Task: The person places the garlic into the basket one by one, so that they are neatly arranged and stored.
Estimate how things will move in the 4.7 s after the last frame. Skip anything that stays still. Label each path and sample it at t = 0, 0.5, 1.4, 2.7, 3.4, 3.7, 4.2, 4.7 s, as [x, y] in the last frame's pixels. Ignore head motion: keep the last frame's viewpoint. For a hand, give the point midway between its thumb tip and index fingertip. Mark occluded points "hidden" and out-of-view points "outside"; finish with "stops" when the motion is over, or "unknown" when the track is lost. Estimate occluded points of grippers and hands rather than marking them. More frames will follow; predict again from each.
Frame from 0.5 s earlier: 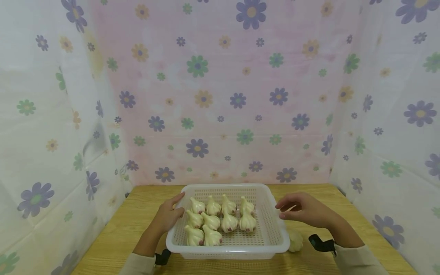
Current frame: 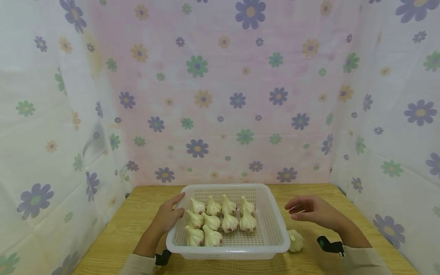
white garlic bulb: [295, 241] [295, 241] [294, 242] [298, 224] [294, 215] [291, 209] [282, 199] [272, 197]
right hand: [295, 212] [296, 221] [293, 236] [304, 220] [302, 212] [299, 206] [289, 195] [278, 193]

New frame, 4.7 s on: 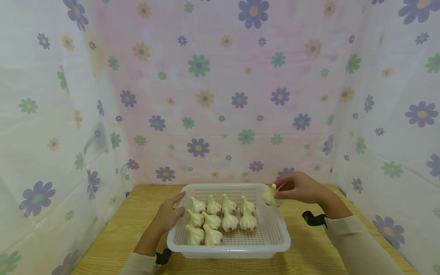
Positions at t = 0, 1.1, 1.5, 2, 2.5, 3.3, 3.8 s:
white garlic bulb: [273, 197] [245, 207] [241, 216] [239, 228] [235, 238] stops
right hand: [279, 193] [249, 203] [245, 211] [242, 222] [240, 231] [238, 240] [237, 237]

